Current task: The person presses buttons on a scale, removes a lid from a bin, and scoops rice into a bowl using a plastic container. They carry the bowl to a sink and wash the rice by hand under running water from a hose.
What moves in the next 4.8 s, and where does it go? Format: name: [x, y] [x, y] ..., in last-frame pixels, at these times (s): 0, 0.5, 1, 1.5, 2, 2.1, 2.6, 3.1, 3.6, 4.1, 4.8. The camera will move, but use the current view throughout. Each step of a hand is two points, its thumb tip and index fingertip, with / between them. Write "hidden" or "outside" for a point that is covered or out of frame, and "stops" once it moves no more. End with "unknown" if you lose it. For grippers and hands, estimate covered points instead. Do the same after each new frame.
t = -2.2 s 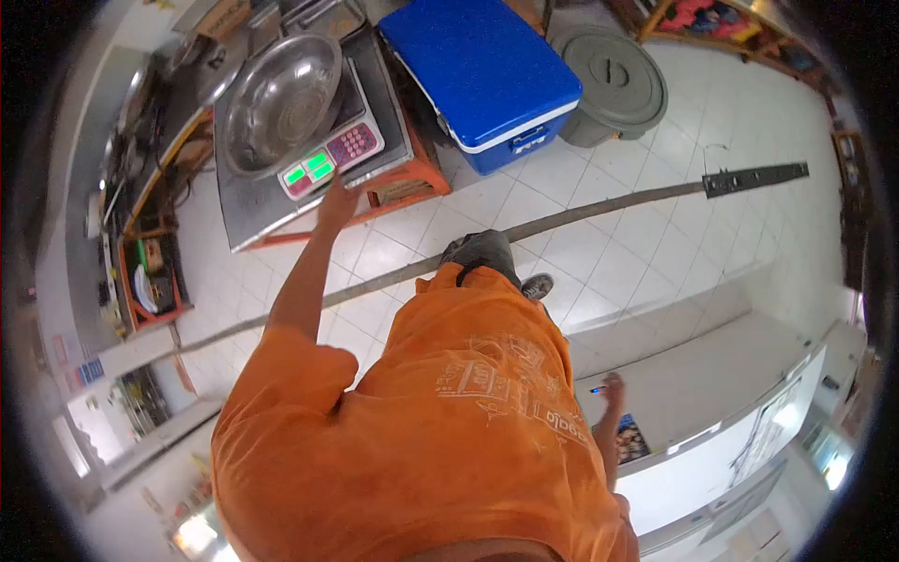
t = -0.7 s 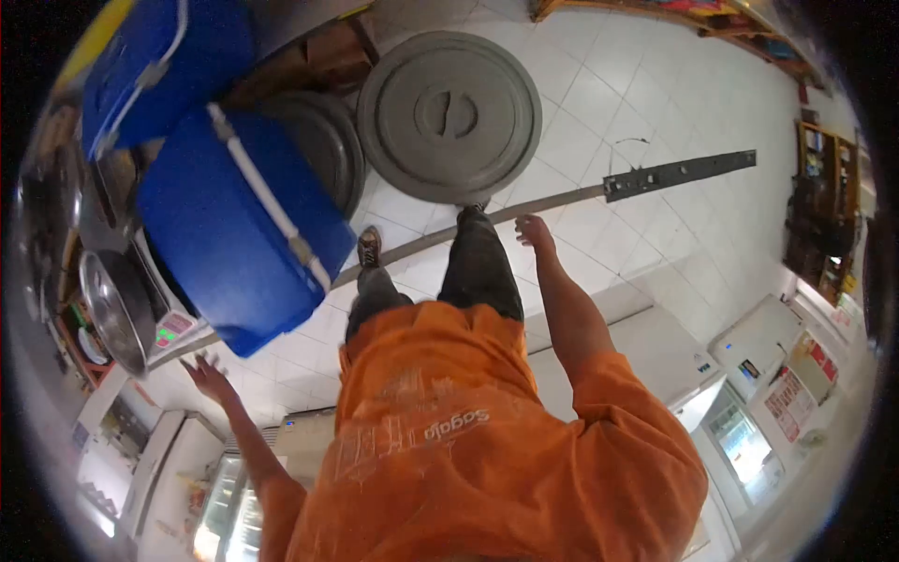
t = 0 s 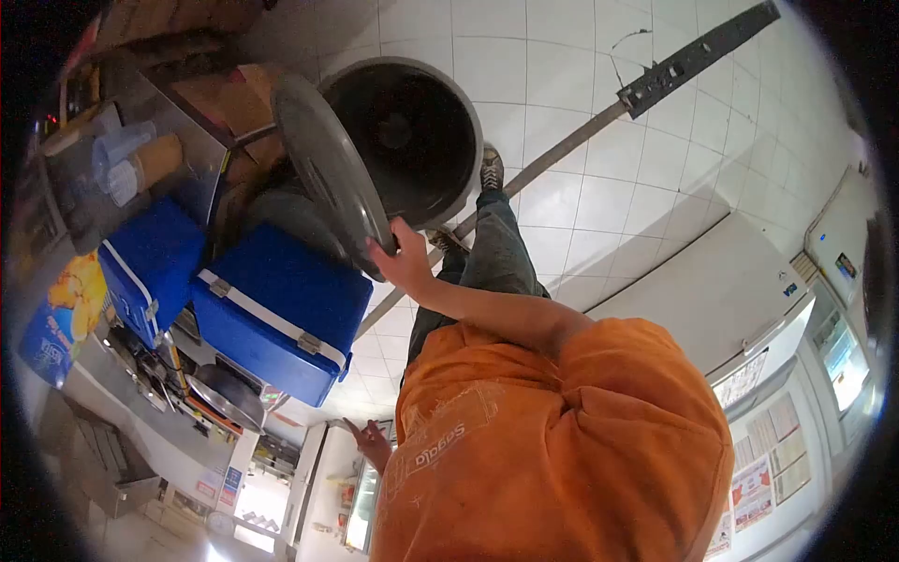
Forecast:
large blue cooler box: [281, 312] [281, 312] [279, 321] [290, 309] [323, 310] [317, 314] [348, 312] [398, 205] [401, 165] [404, 129] [404, 129]
round gray bin lid: [288, 218] [288, 218] [288, 218] [288, 218] [288, 218] [288, 218] [288, 218] [288, 218] [288, 218] [288, 218] [274, 289]
left hand: [369, 423]/[342, 419] [339, 414]/[317, 418] [317, 395]/[328, 365] [328, 390]/[340, 373] [335, 399]/[350, 384] [332, 398]/[347, 382] [319, 411]/[327, 399] [222, 270]/[228, 243] [261, 94]/[260, 77] [312, 276]/[314, 270] [301, 327]/[301, 317]
right hand: [372, 245]/[386, 234] [491, 168]/[494, 158] [226, 288]/[223, 266] [210, 298]/[200, 280] [231, 285]/[240, 262] [220, 298]/[225, 276] [278, 266]/[308, 257] [545, 236]/[531, 240] [471, 290]/[459, 273] [498, 289]/[497, 287] [440, 306]/[445, 303]

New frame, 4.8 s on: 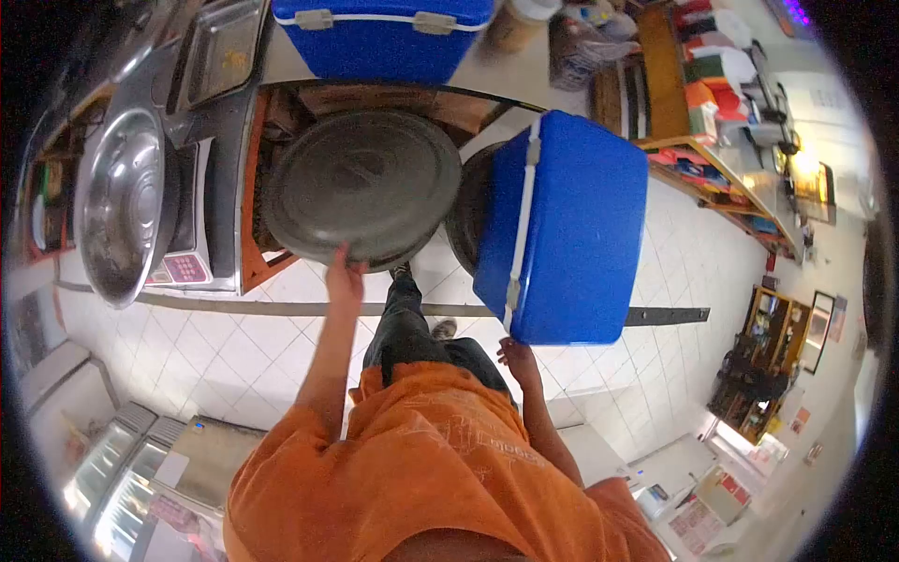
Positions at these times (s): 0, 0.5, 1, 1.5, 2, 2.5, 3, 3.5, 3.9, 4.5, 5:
round gray bin lid: [362, 187] [520, 352] [590, 268] [576, 235] stops
clear plastic container: hidden [377, 185] [377, 185] [377, 185] [377, 185] [370, 200] [369, 208] [376, 188] [371, 213] [347, 220] [365, 214]
left hand: [341, 247]/[343, 239] [401, 424]/[398, 398] [526, 320]/[516, 304] [411, 321]/[408, 319] [338, 362]/[315, 350] [348, 355]/[323, 346] [342, 356]/[318, 348] [339, 352]/[317, 346] [339, 346]/[315, 341] [345, 352]/[320, 343] [322, 333]/[317, 334]
right hand: [503, 343]/[500, 344] [518, 400]/[517, 398] [512, 420]/[513, 415] [472, 389]/[473, 388] [386, 187]/[387, 174] [367, 220]/[375, 204] [371, 218]/[381, 188] [373, 205]/[368, 185] [370, 228]/[373, 200] [359, 217]/[359, 199] [378, 226]/[385, 209]

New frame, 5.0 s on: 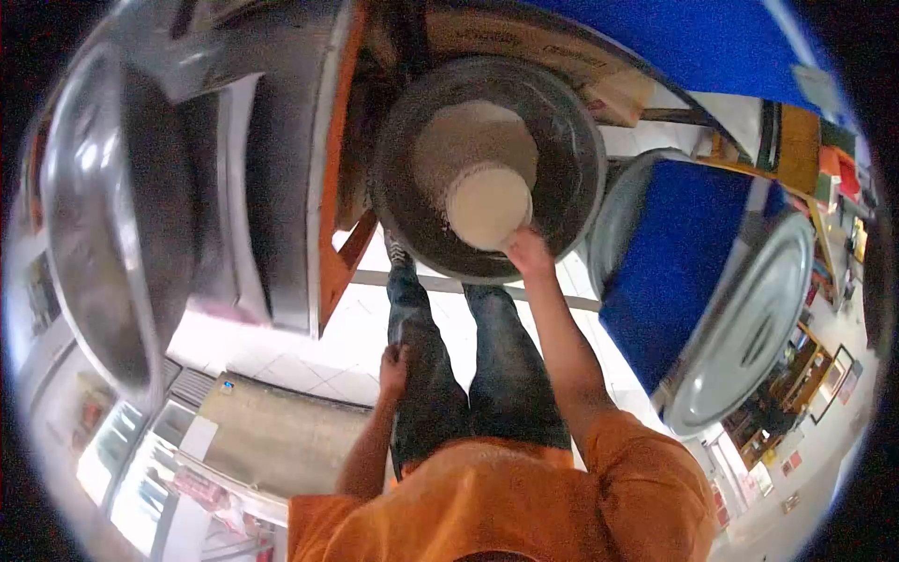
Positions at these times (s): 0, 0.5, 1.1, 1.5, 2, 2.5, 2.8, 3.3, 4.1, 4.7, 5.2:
clear plastic container: [487, 205] [559, 240] hidden [25, 293] hidden hidden hidden hidden hidden [510, 281] [504, 181]
left hand: [409, 348]/[398, 342] [329, 416]/[333, 402] unknown
right hand: [511, 231]/[514, 202] [603, 320]/[616, 230] unknown

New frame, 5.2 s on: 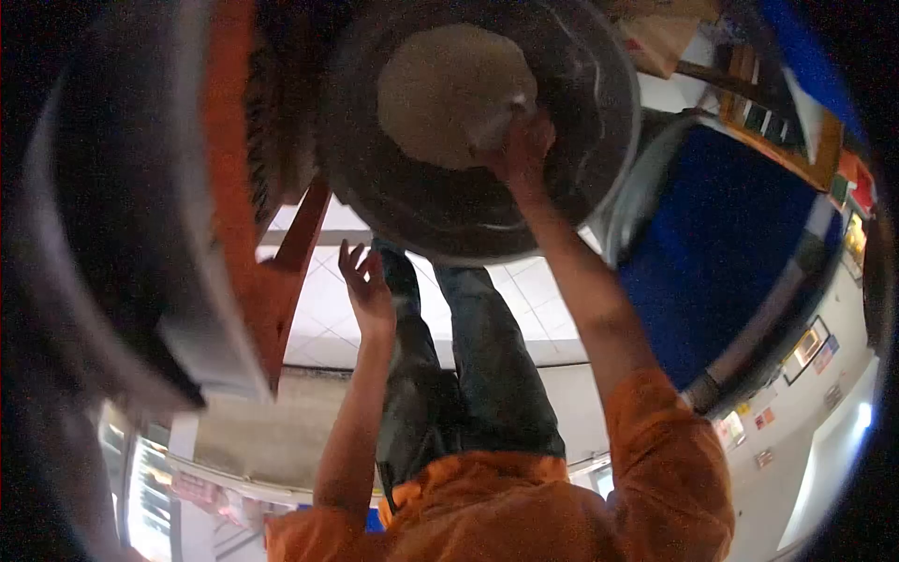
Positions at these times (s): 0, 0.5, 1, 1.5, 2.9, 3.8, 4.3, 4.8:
clear plastic container: [503, 126] [430, 103] [412, 136] [415, 163] hidden hidden hidden hidden
left hand: [376, 256]/[353, 241] [386, 225]/[349, 219] [385, 230]/[344, 228] [387, 244]/[352, 224] unknown
right hand: [473, 149]/[511, 105] [413, 131]/[431, 90] [414, 157]/[424, 113] [448, 180]/[451, 140] unknown

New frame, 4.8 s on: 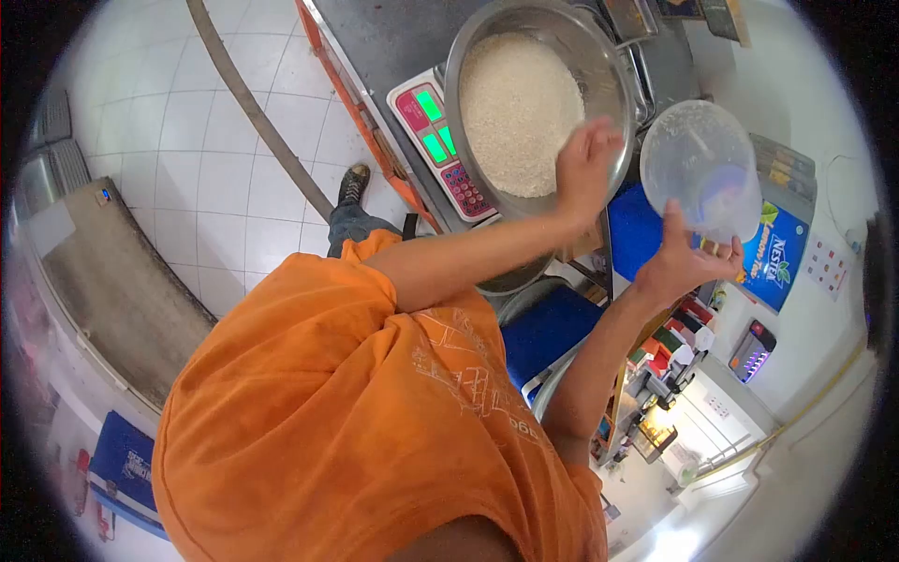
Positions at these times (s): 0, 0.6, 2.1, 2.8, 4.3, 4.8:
clear plastic container: [700, 169] [615, 278] [458, 219] [556, 265] [664, 169] [655, 280]
left hand: [608, 133]/[611, 126] [550, 117]/[581, 97] [441, 285]/[434, 282] [504, 295]/[500, 284] [593, 187]/[649, 212] [595, 281]/[599, 282]
right hand: [679, 202]/[727, 230] [622, 309]/[612, 295] [465, 230]/[471, 210] [556, 293]/[563, 273] [621, 197]/[688, 209] [662, 317]/[655, 294]

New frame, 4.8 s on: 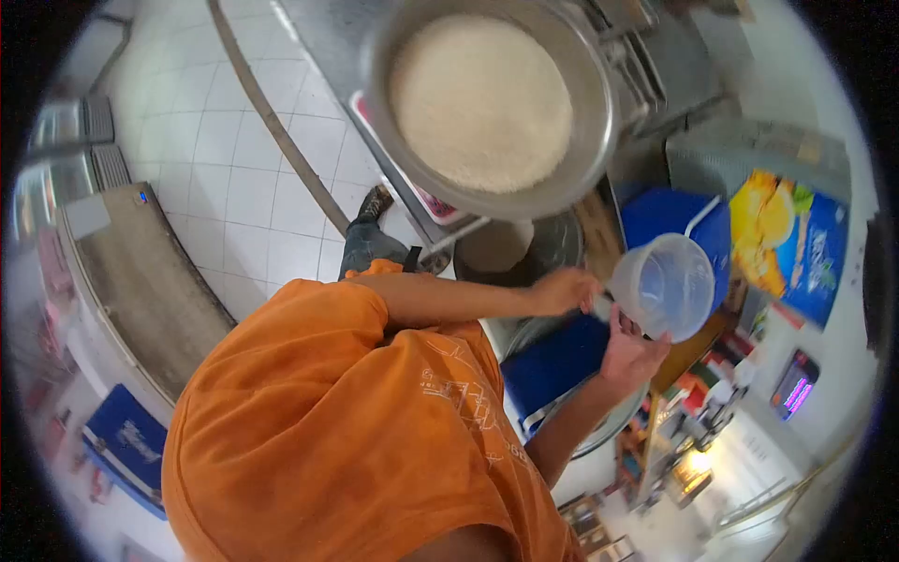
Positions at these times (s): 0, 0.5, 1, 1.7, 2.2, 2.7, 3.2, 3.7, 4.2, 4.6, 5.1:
clear plastic container: [663, 287] [513, 261] [468, 232] [494, 270] [591, 319] [620, 218] [608, 146] [610, 134] [619, 128] [618, 122] [617, 116]
left hand: [590, 291]/[597, 294] [475, 264]/[485, 251] [465, 262]/[470, 259] [481, 264]/[483, 257] [546, 347]/[564, 296] [595, 302]/[591, 195] [610, 233]/[616, 184] [614, 224]/[619, 165] [622, 235]/[625, 169] [622, 228]/[626, 170] [617, 236]/[622, 159]
right hand: [670, 333]/[665, 306] [501, 268]/[534, 263] [436, 237]/[453, 228] [496, 287]/[507, 277] [578, 349]/[585, 327] [630, 259]/[658, 262] [593, 169]/[672, 185] [594, 156]/[678, 167] [594, 152]/[685, 158] [601, 149]/[686, 154] [596, 144]/[687, 148]

